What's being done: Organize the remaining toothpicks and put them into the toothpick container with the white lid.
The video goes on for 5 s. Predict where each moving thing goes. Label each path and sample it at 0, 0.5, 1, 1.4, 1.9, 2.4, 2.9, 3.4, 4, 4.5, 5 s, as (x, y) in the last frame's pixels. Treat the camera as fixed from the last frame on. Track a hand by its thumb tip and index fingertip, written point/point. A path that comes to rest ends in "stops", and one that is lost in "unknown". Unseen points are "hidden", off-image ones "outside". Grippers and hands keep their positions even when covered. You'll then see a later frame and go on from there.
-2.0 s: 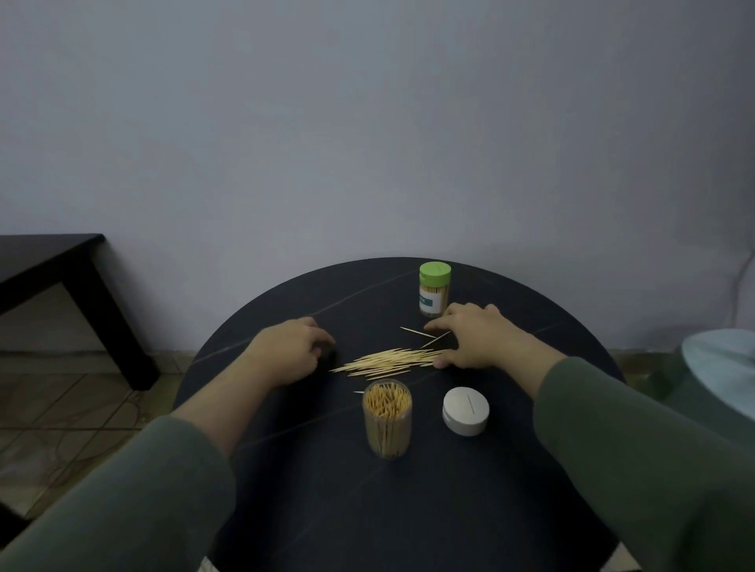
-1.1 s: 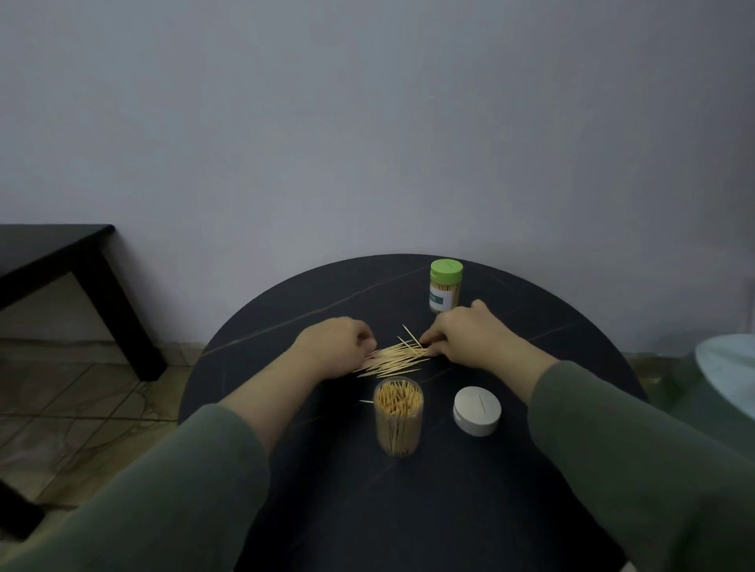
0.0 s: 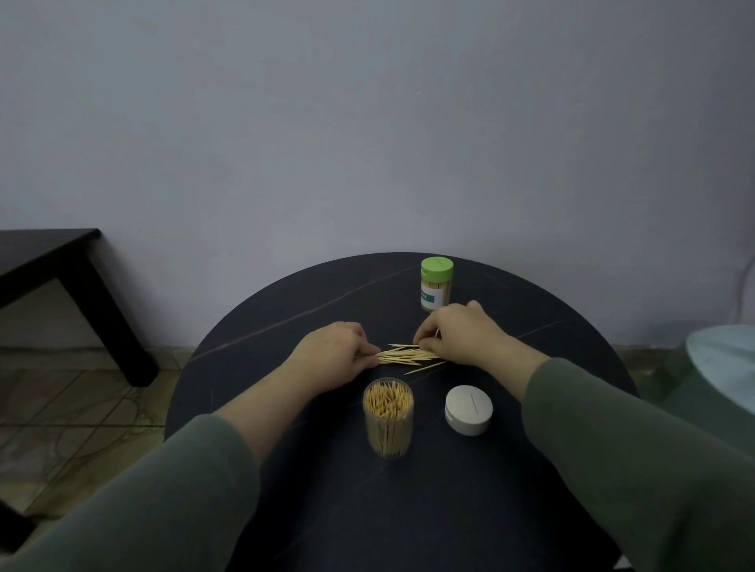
bunch of wooden toothpicks: (402, 355) (409, 354) (405, 356) (403, 356) (404, 355) (399, 356) (408, 354) (410, 353) (402, 304) (386, 320) (379, 344)
left hand: (380, 354)/(383, 341) (385, 353)/(390, 337) (393, 365)/(387, 339) (393, 367)/(389, 338) (392, 356)/(395, 345) (386, 353)/(389, 338) (392, 351)/(391, 345) (391, 345)/(392, 339) (374, 312)/(377, 305) (375, 318)/(394, 315) (372, 351)/(392, 345)
right hand: (417, 338)/(410, 335) (438, 342)/(412, 328) (437, 347)/(432, 344) (438, 376)/(434, 373) (417, 355)/(403, 325) (424, 347)/(414, 342) (437, 344)/(425, 342) (439, 341)/(430, 332) (427, 301)/(421, 293) (394, 323)/(380, 313) (388, 350)/(381, 334)

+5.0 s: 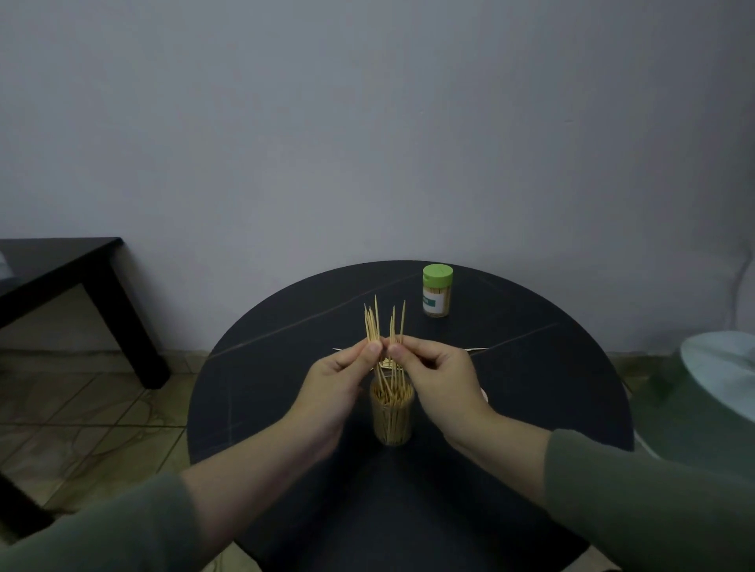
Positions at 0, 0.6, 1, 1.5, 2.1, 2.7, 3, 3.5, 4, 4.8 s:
bunch of wooden toothpicks: (383, 341) (388, 354) (389, 359) (390, 363) (386, 368) (387, 367) (389, 372) (388, 377) (384, 369) (385, 380)
left hand: (378, 346)/(395, 342) (381, 360)/(394, 352) (383, 368)/(386, 353) (385, 374)/(385, 369) (392, 372)/(387, 368) (391, 370)/(386, 366) (390, 376)/(384, 368) (384, 368)/(387, 364) (400, 375)/(401, 341) (393, 379)/(394, 352)
right hand: (391, 346)/(385, 332) (394, 363)/(387, 348) (388, 363)/(384, 356) (392, 360)/(387, 358) (388, 368)/(384, 378) (387, 378)/(384, 375) (378, 417)/(388, 375) (373, 409)/(389, 390) (370, 405)/(378, 378) (368, 406)/(371, 371)

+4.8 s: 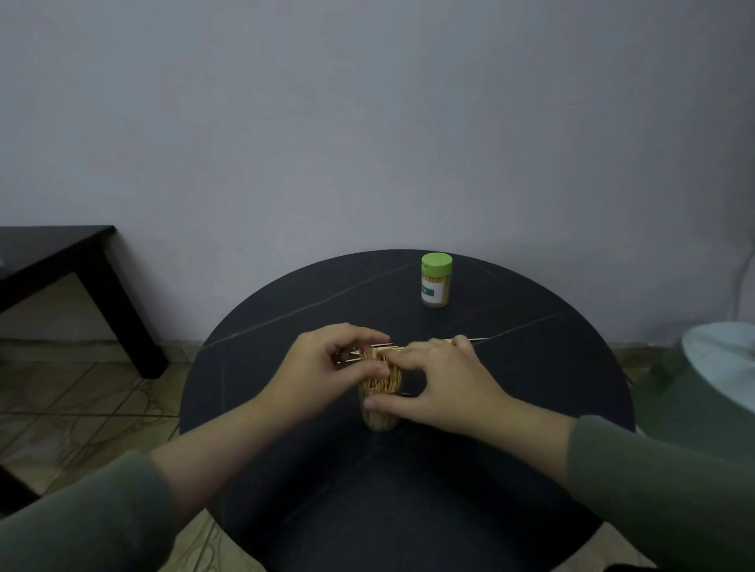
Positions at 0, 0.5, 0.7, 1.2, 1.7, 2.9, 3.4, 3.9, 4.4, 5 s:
bunch of wooden toothpicks: hidden hidden hidden hidden hidden (395, 351) (405, 346) (409, 345) (408, 347) (399, 316)
left hand: (389, 370)/(391, 342) (387, 394)/(400, 339) (389, 409)/(405, 346) (384, 426)/(398, 344) (382, 416)/(397, 370) (370, 358)/(368, 350) (383, 348)/(388, 338) (393, 345)/(396, 338) (391, 346)/(392, 336) (378, 329)/(382, 330)
right hand: (363, 397)/(367, 361) (370, 394)/(378, 369) (368, 394)/(378, 374) (366, 396)/(369, 362) (365, 394)/(369, 360) (442, 355)/(442, 353) (430, 338)/(425, 335) (441, 338)/(433, 329) (449, 337)/(439, 326) (417, 314)/(412, 315)

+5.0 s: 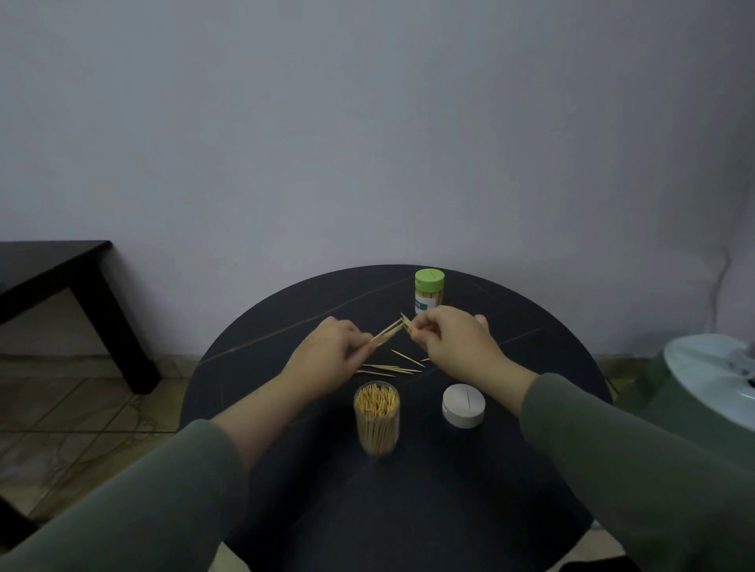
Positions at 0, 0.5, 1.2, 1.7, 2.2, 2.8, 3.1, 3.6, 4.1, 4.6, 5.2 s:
bunch of wooden toothpicks: (394, 330) (373, 321) (372, 364) (377, 374) (377, 386) (379, 396) (383, 394) hidden hidden hidden hidden
left hand: (374, 343)/(378, 343) (363, 319)/(375, 315) (369, 377)/(386, 377) (374, 391)/(383, 396) (378, 364)/(377, 329) (384, 376)/(399, 362) (381, 383)/(388, 369) (377, 408)/(397, 376) (378, 414)/(394, 379) (363, 359)/(373, 335) (357, 373)/(362, 356)
right hand: (411, 329)/(406, 330) (405, 321)/(394, 314) (375, 369)/(370, 357) (369, 377)/(363, 366) (365, 382)/(360, 381) (370, 428)/(364, 382) (369, 425)/(366, 397) (369, 422)/(364, 388) (371, 419)/(367, 378) (394, 425)/(377, 369) (458, 351)/(445, 326)

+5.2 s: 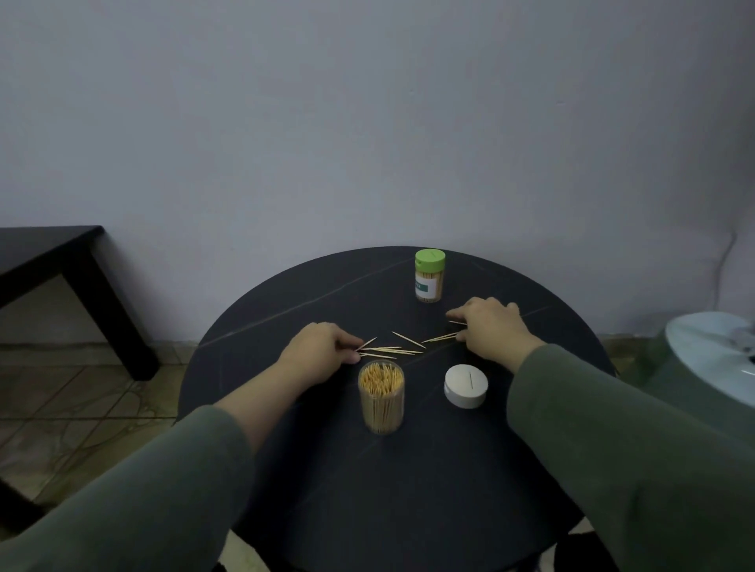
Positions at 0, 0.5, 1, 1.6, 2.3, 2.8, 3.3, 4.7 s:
small bunch of wooden toothpicks: (392, 349) (417, 336) (429, 330) (418, 333) (409, 335) (375, 297) (350, 367) hidden
left hand: (357, 355)/(362, 338) (397, 344)/(403, 320) (405, 339)/(404, 335) (392, 338)/(394, 333) (392, 338)/(395, 331) (373, 304)/(377, 299) (379, 371)/(385, 364) (359, 403)/(353, 399)
right hand: (459, 331)/(446, 307) (447, 325)/(440, 322) (450, 330)/(447, 319) (453, 329)/(448, 321) (445, 336)/(439, 331) (400, 298)/(392, 299) (381, 354)/(378, 331) (420, 332)/(425, 311)

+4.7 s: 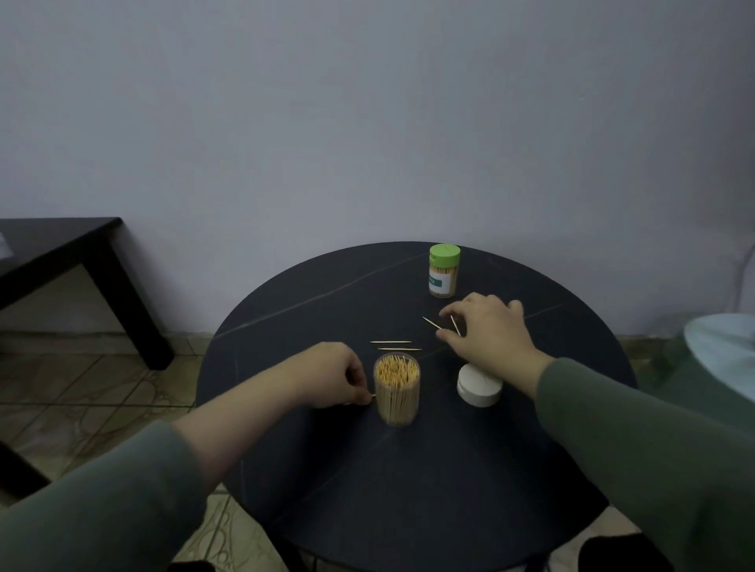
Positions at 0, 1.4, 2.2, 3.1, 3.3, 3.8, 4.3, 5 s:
clear toothpick container: (396, 390) (396, 390) (396, 390) (399, 391) (398, 390) (395, 387) (395, 380) (407, 363)
few wooden toothpicks: (395, 344) (403, 330) (398, 335) hidden hidden hidden hidden hidden
left hand: (373, 395)/(367, 391) (391, 345)/(391, 328) (389, 338)/(406, 343) (410, 356)/(417, 311) (403, 346)/(419, 324) (426, 344)/(427, 320) (400, 323)/(412, 318) (401, 341)/(410, 312)
right hand: (434, 326)/(439, 306) (431, 318)/(423, 313) (393, 349)/(392, 352) (385, 406)/(379, 337) (384, 407)/(392, 332) (379, 401)/(391, 379) (378, 398)/(388, 383) (391, 369)/(402, 360)

